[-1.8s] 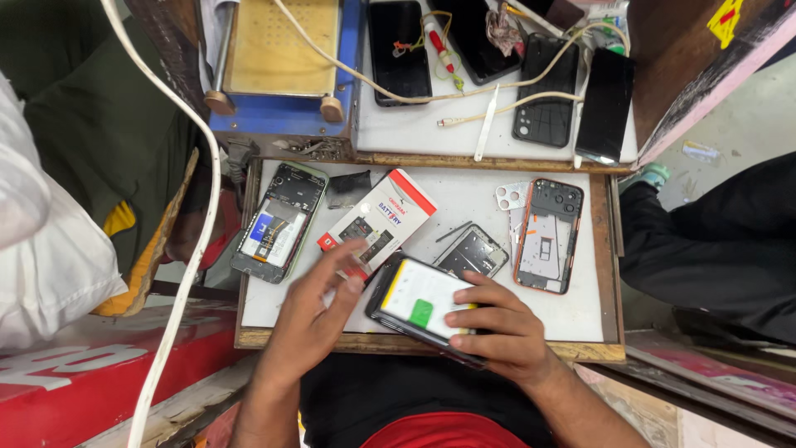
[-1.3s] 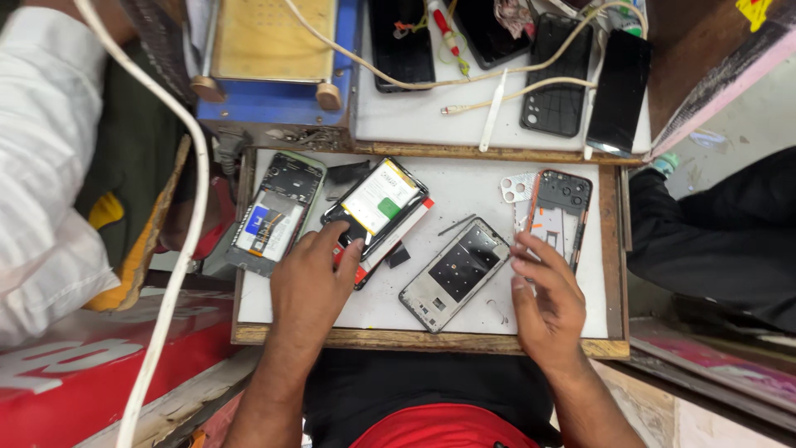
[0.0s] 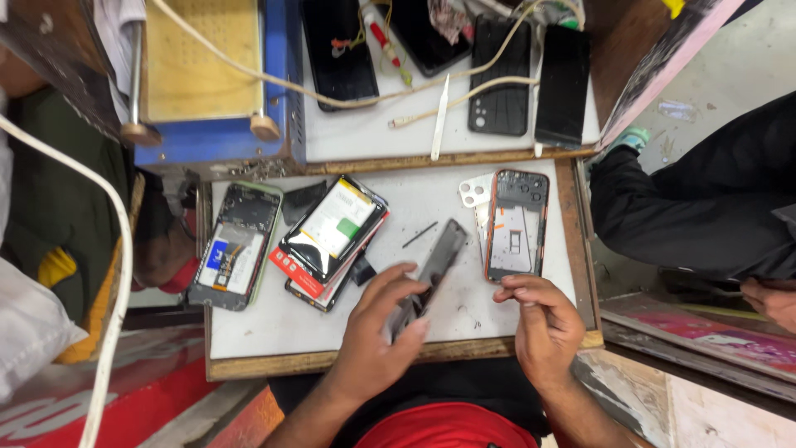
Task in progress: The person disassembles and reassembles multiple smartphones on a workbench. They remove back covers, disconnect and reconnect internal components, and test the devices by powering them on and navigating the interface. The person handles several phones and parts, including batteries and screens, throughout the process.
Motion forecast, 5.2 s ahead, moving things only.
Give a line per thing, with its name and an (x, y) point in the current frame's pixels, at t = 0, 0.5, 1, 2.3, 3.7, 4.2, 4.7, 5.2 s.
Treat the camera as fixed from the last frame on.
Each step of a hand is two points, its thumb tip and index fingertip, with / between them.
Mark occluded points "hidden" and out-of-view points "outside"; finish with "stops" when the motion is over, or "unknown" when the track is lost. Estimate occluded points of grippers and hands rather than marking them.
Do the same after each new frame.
opened phone chassis with copper flex cable: (427, 281) hidden hidden (509, 284) (462, 296) (439, 269) (441, 298) hidden
working smartphone in black case: (340, 53) (340, 53) (340, 53) (340, 53) (340, 53) (373, 120) (408, 190) (435, 264)
crumpled pink cloth: (450, 20) (450, 20) (450, 20) (488, 216) (469, 54) stops
left hand: (423, 326)/(419, 286) (412, 398)/(462, 363) (426, 400)/(471, 370) (489, 218)/(494, 206) (372, 101)/(337, 34) outside (394, 199)/(393, 173) (393, 274)/(423, 248)
right hand: (528, 297)/(519, 293) (563, 374)/(531, 339) (545, 346)/(501, 303) (542, 226)/(473, 227) (490, 249)/(446, 235) (457, 230)/(452, 203) (479, 247)/(452, 211) (477, 259)/(430, 261)

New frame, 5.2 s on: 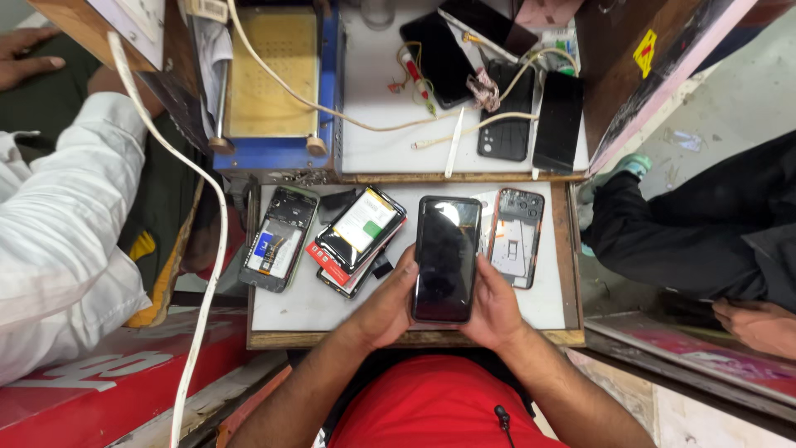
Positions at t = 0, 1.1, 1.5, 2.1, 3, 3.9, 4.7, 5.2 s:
working smartphone in black case: (445, 259) (448, 266) (447, 266) (448, 266) (444, 266) (443, 268) (446, 264) (412, 131)
left hand: (409, 263)/(435, 244) (423, 319)/(429, 255) (426, 314)/(430, 255) (424, 320)/(429, 256) (421, 319)/(427, 256) (422, 320)/(428, 257) (425, 315)/(428, 253) (382, 146)/(398, 127)
right hand: (481, 255)/(440, 255) (488, 262)/(457, 237) (484, 260)/(457, 236) (473, 255)/(473, 207) (469, 250)/(472, 202) (459, 258)/(471, 209) (460, 259)/(479, 203) (507, 265)/(503, 230)

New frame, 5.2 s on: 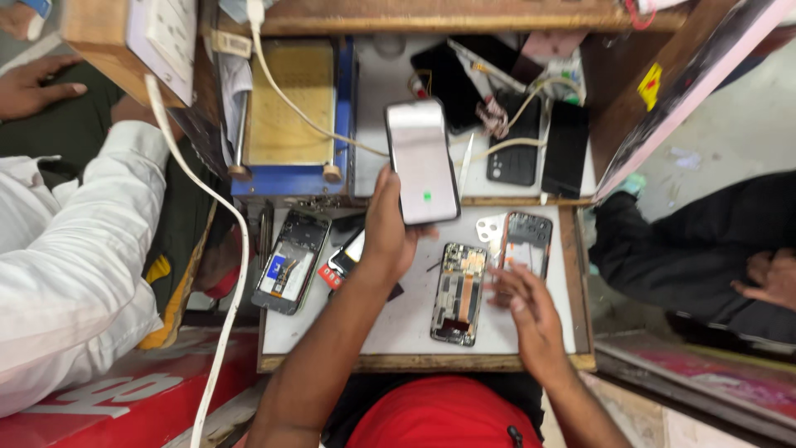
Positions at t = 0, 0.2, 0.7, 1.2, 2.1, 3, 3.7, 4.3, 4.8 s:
opened phone chassis with copper flex cable: (459, 294) (459, 294) (459, 294) (461, 293) (468, 282) (522, 290) (490, 301) (497, 299) (504, 293)
working smartphone in black case: (422, 162) (407, 101) (385, 128) (385, 128) (385, 128) (385, 128) (385, 128) (385, 128) hidden
small metal blade: hidden hidden hidden hidden hidden hidden hidden (459, 323) (485, 315)
left hand: (392, 178)/(408, 158) (389, 104)/(401, 94) (427, 242)/(426, 215) (437, 302)/(439, 282) (441, 304)/(453, 290) (438, 326)/(448, 311) (310, 210)/(296, 204) (456, 328)/(451, 308) (485, 315)/(482, 302)
right hand: (515, 299)/(511, 262) (504, 325)/(495, 298) (495, 335)/(485, 319) (488, 327)/(480, 306) (513, 325)/(519, 296) (524, 356)/(528, 322) (509, 298)/(501, 271) (522, 291)/(505, 258) (519, 298)/(510, 264)

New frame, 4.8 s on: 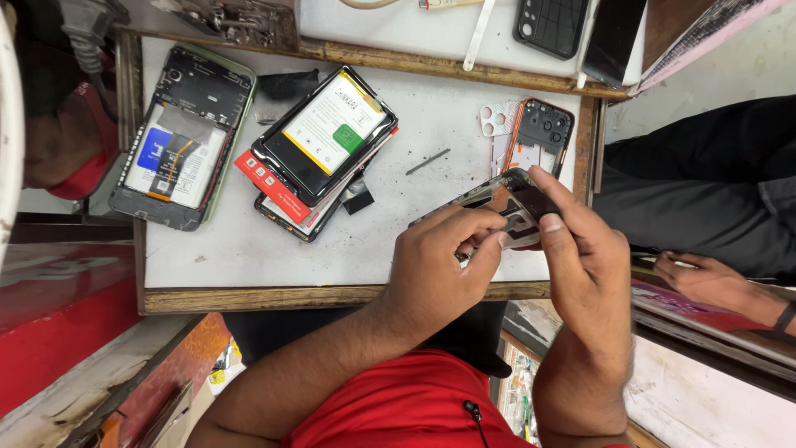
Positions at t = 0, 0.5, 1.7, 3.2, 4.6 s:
left hand: (502, 237)/(502, 220) (501, 239)/(500, 227) (499, 248)/(495, 238) (512, 259)/(508, 253) (505, 256)/(518, 231)
right hand: (546, 218)/(538, 174) (542, 221)/(537, 177) (526, 226)/(543, 178) (553, 236)/(540, 198) (545, 244)/(554, 185)

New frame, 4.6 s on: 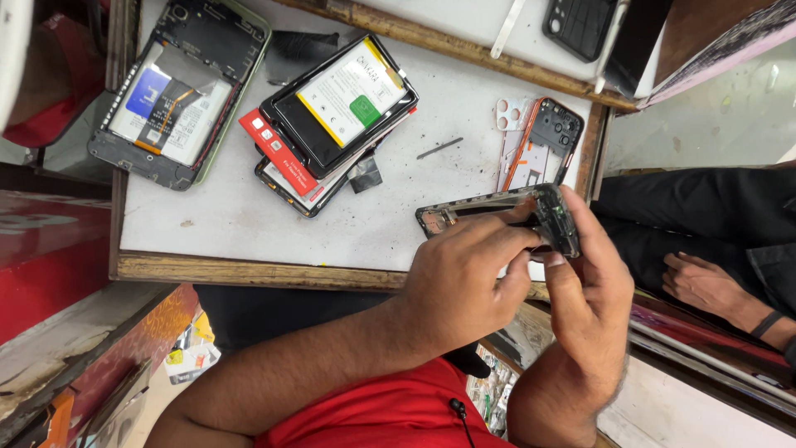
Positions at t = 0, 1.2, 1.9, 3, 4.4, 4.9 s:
left hand: (521, 261)/(537, 237) (510, 251)/(521, 217) (513, 256)/(518, 238) (511, 249)/(519, 227) (497, 254)/(520, 238) (519, 264)/(524, 250)
right hand: (553, 252)/(568, 194) (558, 253)/(567, 194) (551, 258)/(557, 191) (544, 249)/(559, 194) (543, 258)/(557, 195) (536, 259)/(552, 195)

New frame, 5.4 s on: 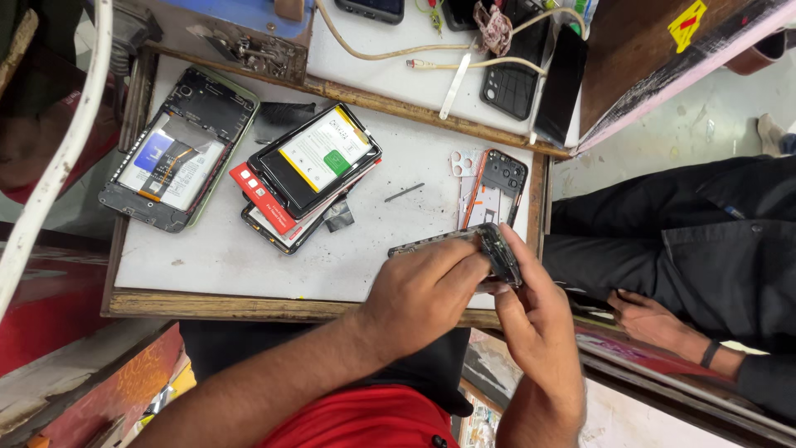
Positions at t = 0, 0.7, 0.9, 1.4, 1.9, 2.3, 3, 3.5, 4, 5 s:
opened phone chassis with copper flex cable: (463, 249) (459, 253) (459, 253) (467, 247) (467, 246) (466, 246) (467, 244) (462, 245) (459, 244) (445, 244)
left hand: (477, 271)/(485, 251) (437, 286)/(439, 276) (456, 282)/(459, 268) (455, 274)/(464, 263) (454, 270)/(463, 259) (454, 269)/(462, 256) (451, 270)/(465, 259) (455, 272)/(464, 261) (465, 280)/(464, 272) (389, 303)/(406, 284)
right hand: (501, 290)/(504, 232) (485, 280)/(506, 227) (481, 283)/(504, 224) (483, 284)/(503, 218) (486, 282)/(506, 218) (484, 283)/(503, 218) (486, 281)/(501, 218) (480, 280)/(497, 218) (485, 283)/(498, 217) (486, 252)/(484, 198)

